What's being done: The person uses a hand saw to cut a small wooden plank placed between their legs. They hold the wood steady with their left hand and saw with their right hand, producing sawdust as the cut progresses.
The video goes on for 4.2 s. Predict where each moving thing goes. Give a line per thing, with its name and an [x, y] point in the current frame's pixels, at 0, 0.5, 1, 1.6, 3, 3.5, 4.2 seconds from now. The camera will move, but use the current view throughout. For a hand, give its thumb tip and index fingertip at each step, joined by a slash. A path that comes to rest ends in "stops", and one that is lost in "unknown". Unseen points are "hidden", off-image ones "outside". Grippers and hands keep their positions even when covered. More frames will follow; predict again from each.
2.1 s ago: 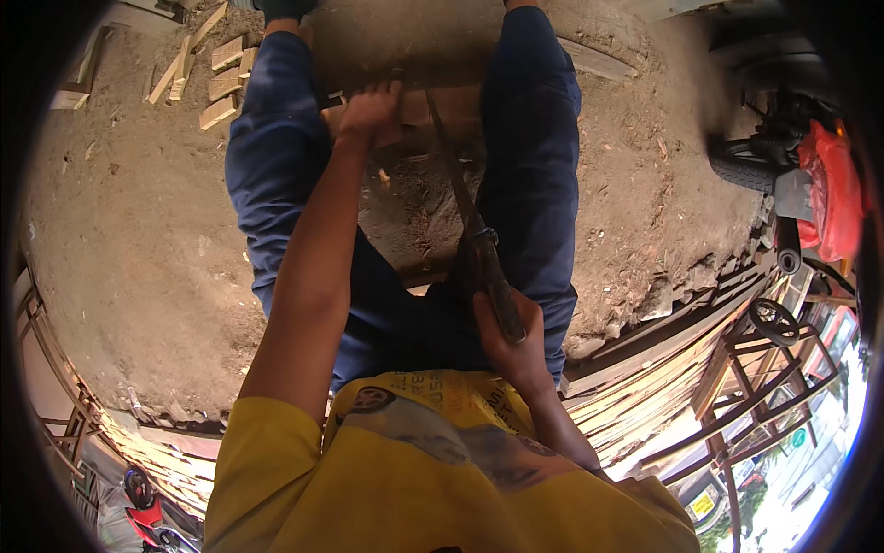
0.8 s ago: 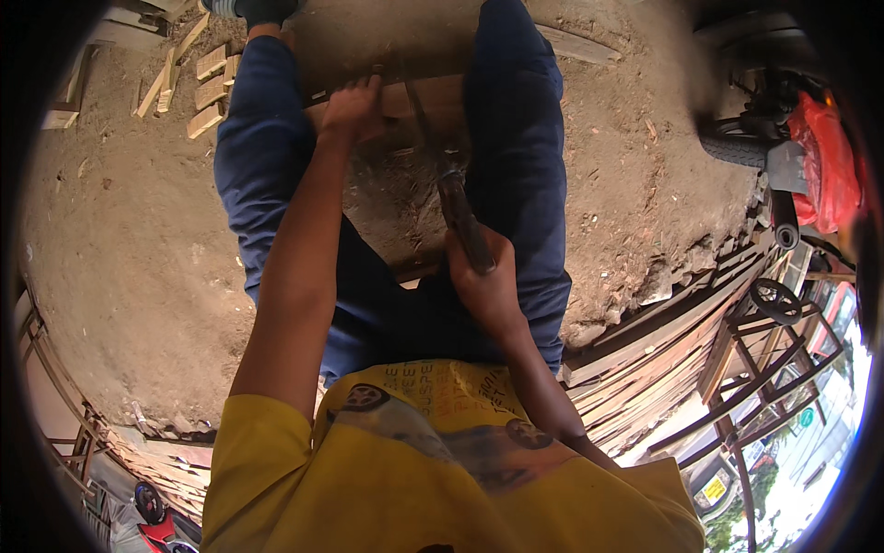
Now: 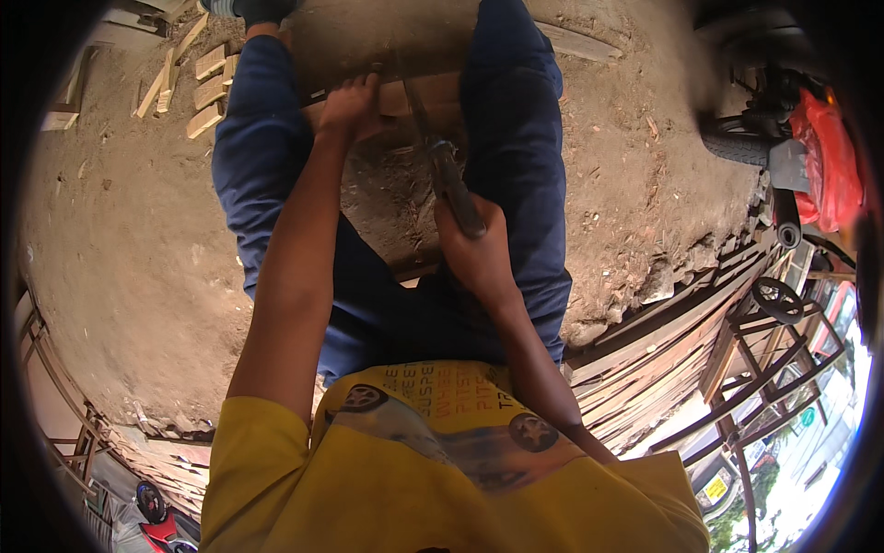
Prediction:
hand saw with dark handle: [434, 145] [442, 154] [461, 212] [436, 188] [434, 138] [457, 217] [467, 234]
right hand: [445, 223]/[444, 225] [453, 225]/[455, 233] [473, 270]/[472, 279] [431, 270]/[435, 278] [442, 197]/[445, 211] [470, 279]/[468, 276] [478, 289]/[480, 293]

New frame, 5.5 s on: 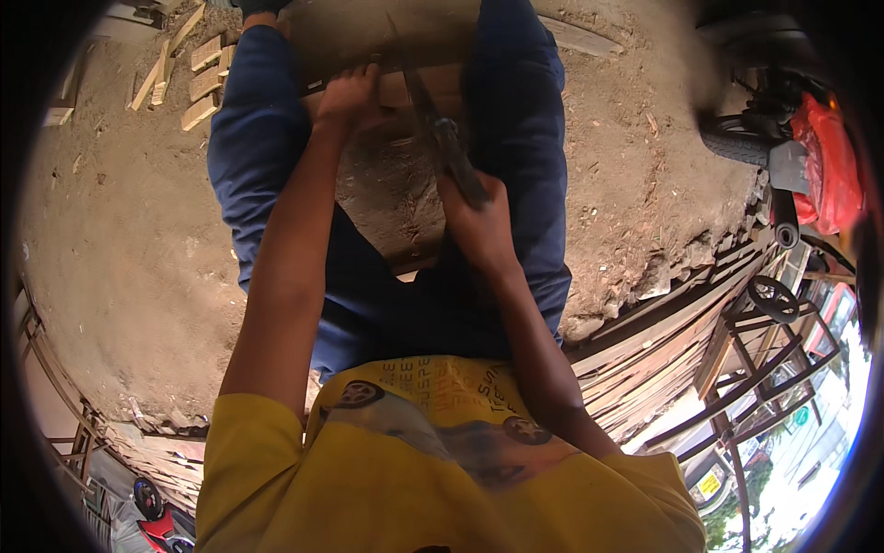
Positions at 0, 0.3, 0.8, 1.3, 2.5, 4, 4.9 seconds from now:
hand saw with dark handle: [435, 123] [461, 198] [428, 107] [437, 136] [520, 120] [434, 121] [438, 139]
right hand: [451, 198]/[454, 216] [461, 240]/[462, 254] [442, 186]/[442, 188] [447, 189]/[451, 205] [531, 217]/[532, 232] [437, 178]/[439, 196] [454, 221]/[454, 230]

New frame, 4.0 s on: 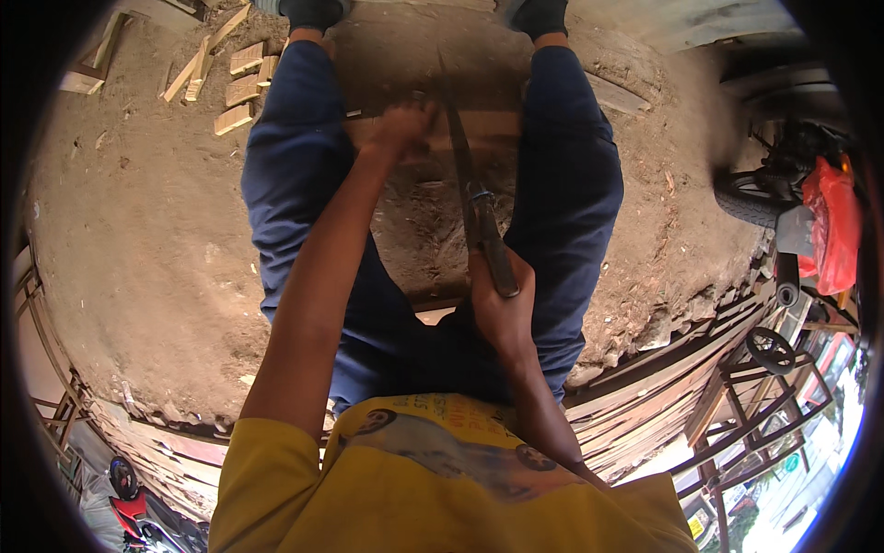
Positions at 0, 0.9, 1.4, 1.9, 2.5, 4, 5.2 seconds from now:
hand saw with dark handle: [474, 187] [475, 204] [465, 171] [484, 254] [472, 190] [470, 194] [468, 197]
right hand: [472, 244]/[471, 260] [482, 284]/[481, 292] [469, 252]/[467, 259] [484, 302]/[480, 310] [469, 268]/[465, 271] [472, 281]/[471, 284] [464, 278]/[468, 288]

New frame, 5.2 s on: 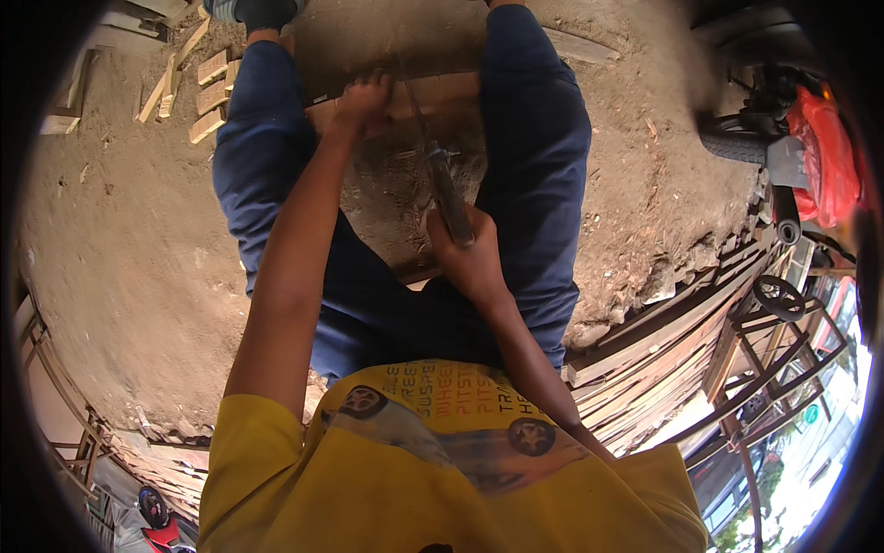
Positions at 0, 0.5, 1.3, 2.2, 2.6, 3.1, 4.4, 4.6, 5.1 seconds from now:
hand saw with dark handle: [434, 152] [461, 205] [452, 197] [450, 189] [490, 182] [416, 80] [426, 133] [458, 199] [458, 191]
right hand: [440, 233]/[446, 244] [468, 256]/[471, 269] [456, 248]/[458, 260] [471, 256]/[471, 268] [504, 271]/[502, 278] [424, 139]/[425, 150] [445, 205]/[449, 222] [479, 264]/[479, 272] [479, 276]/[478, 274]

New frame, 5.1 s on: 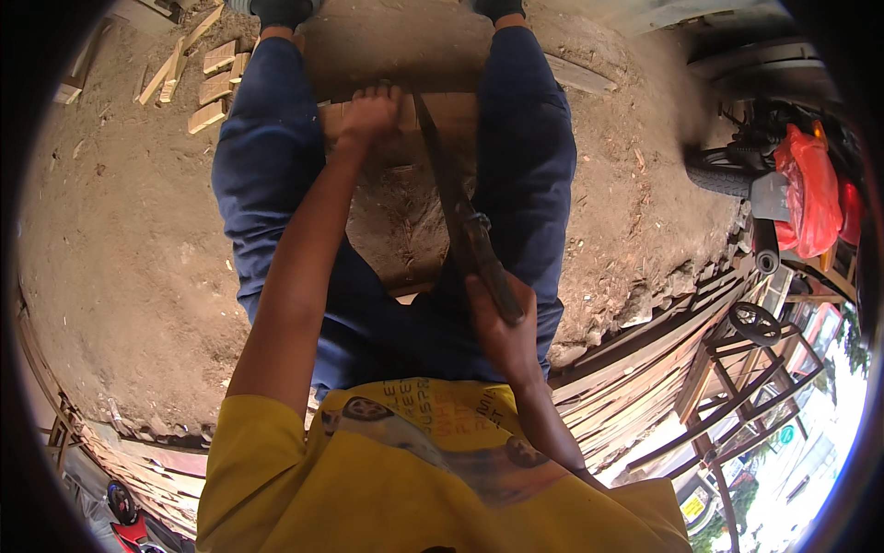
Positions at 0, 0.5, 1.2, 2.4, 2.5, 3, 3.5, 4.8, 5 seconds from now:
hand saw with dark handle: [460, 212] [460, 216] [441, 164] [442, 178] [458, 221] [467, 245] [447, 185] [461, 226] [455, 193]
right hand: [475, 296]/[473, 293] [471, 295]/[466, 296] [453, 238]/[452, 249] [457, 249]/[456, 265] [466, 281]/[465, 293] [478, 303]/[476, 311] [457, 266]/[454, 266] [464, 285]/[464, 293] [459, 275]/[459, 280]

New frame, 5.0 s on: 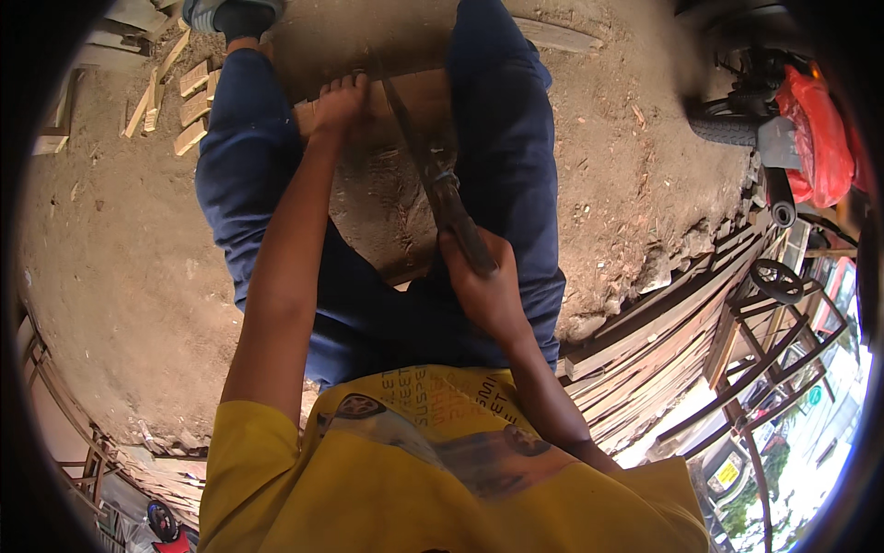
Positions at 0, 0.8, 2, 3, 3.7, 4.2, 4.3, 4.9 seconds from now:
hand saw with dark handle: [431, 169] [416, 147] [429, 193] [424, 163] [441, 198] [430, 207] [414, 168] [448, 233]
right hand: [445, 253]/[447, 259] [432, 224]/[433, 236] [446, 275]/[445, 283] [437, 226]/[440, 238] [450, 249]/[453, 266] [432, 266]/[436, 278] [430, 256]/[430, 266] [467, 315]/[466, 316]

